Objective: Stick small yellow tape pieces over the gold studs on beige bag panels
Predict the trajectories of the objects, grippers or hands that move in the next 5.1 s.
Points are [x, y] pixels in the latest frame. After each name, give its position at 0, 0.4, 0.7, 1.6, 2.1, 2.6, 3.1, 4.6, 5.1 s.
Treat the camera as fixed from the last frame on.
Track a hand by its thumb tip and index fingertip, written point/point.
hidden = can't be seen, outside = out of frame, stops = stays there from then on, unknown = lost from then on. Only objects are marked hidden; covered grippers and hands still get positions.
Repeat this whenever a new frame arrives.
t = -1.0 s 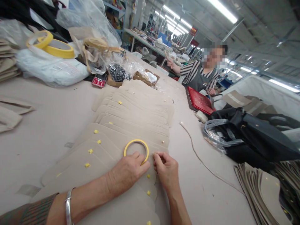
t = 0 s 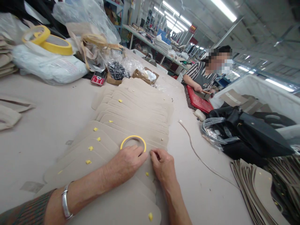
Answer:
thin yellow tape roll: [133, 147] [139, 148] [141, 151] [136, 150] [136, 150] [133, 139] [140, 154] [138, 142] [138, 139]
small yellow tape piece: [154, 154] [155, 157] [156, 161] stops
left hand: [141, 158]/[141, 162] [147, 162]/[156, 152] [148, 166]/[150, 167] [140, 165]/[140, 168] [139, 164]/[141, 167] [138, 150]/[141, 153] [146, 170]/[156, 158] [145, 152]/[145, 155] [145, 149]/[146, 152]
right hand: [154, 152]/[149, 154] [156, 162]/[151, 156] [157, 167]/[151, 169] [158, 173]/[156, 178] [161, 174]/[159, 177] [158, 172]/[155, 176] [155, 172]/[148, 168] [162, 151]/[163, 150] [161, 152]/[158, 156]

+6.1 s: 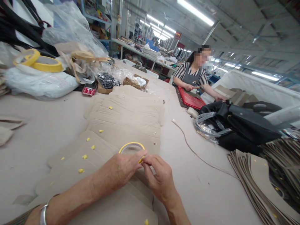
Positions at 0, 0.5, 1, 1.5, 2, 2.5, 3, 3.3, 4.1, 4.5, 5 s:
left hand: [139, 165]/[147, 153] [139, 164]/[139, 171] [141, 163]/[140, 169] [140, 167]/[139, 169] [140, 164]/[139, 167] [140, 163]/[145, 165] [144, 165]/[151, 156] [144, 168]/[148, 163] [141, 156]/[141, 160] [140, 158]/[140, 161] [138, 158]/[139, 163]
right hand: [146, 164]/[141, 165] [148, 164]/[146, 167] [154, 160]/[154, 163] [151, 160]/[151, 164] [153, 163]/[151, 165] [152, 168]/[150, 174] [152, 166]/[146, 160] [150, 166]/[144, 166] [157, 151]/[155, 155] [152, 150]/[151, 153] [153, 152]/[151, 154]

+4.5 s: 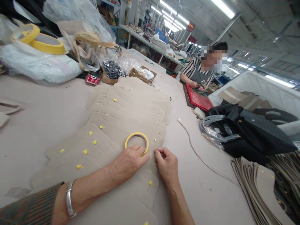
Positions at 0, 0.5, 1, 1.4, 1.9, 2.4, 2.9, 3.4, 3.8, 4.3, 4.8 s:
thin yellow tape roll: [137, 144] [136, 145] [134, 130] [135, 130] [139, 146] [139, 147] [132, 143] [132, 144] [131, 144] [137, 142] [140, 148]
left hand: [143, 157]/[142, 160] [141, 158]/[141, 162] [139, 141]/[142, 143] [140, 142]/[144, 143] [145, 158]/[154, 148] [147, 159]/[146, 166] [137, 155]/[138, 159] [137, 156]/[138, 159] [137, 155]/[138, 158] [141, 155]/[144, 157] [145, 161]/[153, 154]
right hand: [156, 150]/[154, 153] [157, 152]/[154, 154] [158, 150]/[156, 147] [155, 159]/[152, 159] [154, 159]/[147, 159] [157, 153]/[156, 158] [156, 152]/[155, 154] [150, 160]/[149, 165] [153, 164]/[151, 165] [149, 162]/[148, 170] [153, 162]/[146, 164]

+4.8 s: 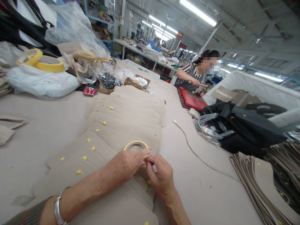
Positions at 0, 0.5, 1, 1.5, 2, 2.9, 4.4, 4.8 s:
thin yellow tape roll: [136, 150] [134, 144] [134, 148] [134, 148] [129, 134] [136, 147] [137, 141] [137, 141]
left hand: [142, 162]/[149, 154] [142, 154]/[142, 161] [141, 160]/[141, 163] [140, 160]/[141, 162] [135, 144]/[136, 146] [144, 159]/[150, 150] [143, 153]/[143, 154] [142, 153]/[142, 154]
right hand: [149, 162]/[143, 165] [148, 152]/[147, 157] [152, 149]/[151, 152] [152, 148]/[154, 147] [151, 148]/[148, 151] [150, 159]/[144, 159] [152, 150]/[151, 154] [155, 155]/[152, 155]

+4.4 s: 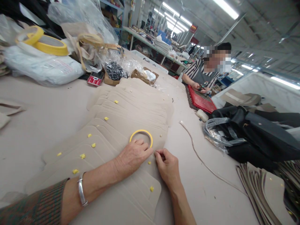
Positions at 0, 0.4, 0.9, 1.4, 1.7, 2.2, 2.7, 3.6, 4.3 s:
thin yellow tape roll: [141, 141] [141, 140] [140, 142] [142, 145] [143, 144] [144, 142] [139, 141] [137, 129] [140, 136]
left hand: [147, 154]/[146, 155] [146, 154]/[146, 156] [146, 154]/[146, 156] [151, 157]/[158, 146] [150, 158]/[153, 158] [151, 154]/[149, 159] [146, 155]/[145, 157] [144, 142]/[145, 143] [147, 146]/[158, 135]
right hand: [157, 153]/[155, 156] [159, 158]/[156, 158] [154, 156]/[153, 161] [159, 158]/[155, 152] [157, 160]/[152, 162] [162, 150]/[161, 153] [156, 148]/[155, 151] [158, 148]/[154, 149] [158, 151]/[155, 147]

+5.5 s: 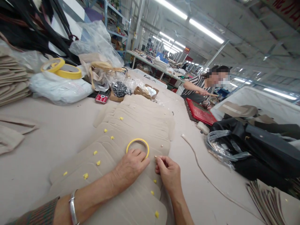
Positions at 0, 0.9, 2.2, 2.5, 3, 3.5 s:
thin yellow tape roll: [138, 149] [136, 153] [138, 162] [140, 162] [137, 160] [135, 160]
left hand: [145, 163]/[144, 165] [141, 165]/[142, 168] [149, 176]/[150, 180] [150, 174]/[148, 182] [143, 177]/[142, 180] [139, 176]/[141, 180]
right hand: [157, 158]/[155, 161] [158, 161]/[155, 160] [157, 177]/[150, 180] [159, 175]/[154, 176] [154, 176]/[152, 176] [152, 176]/[150, 180]

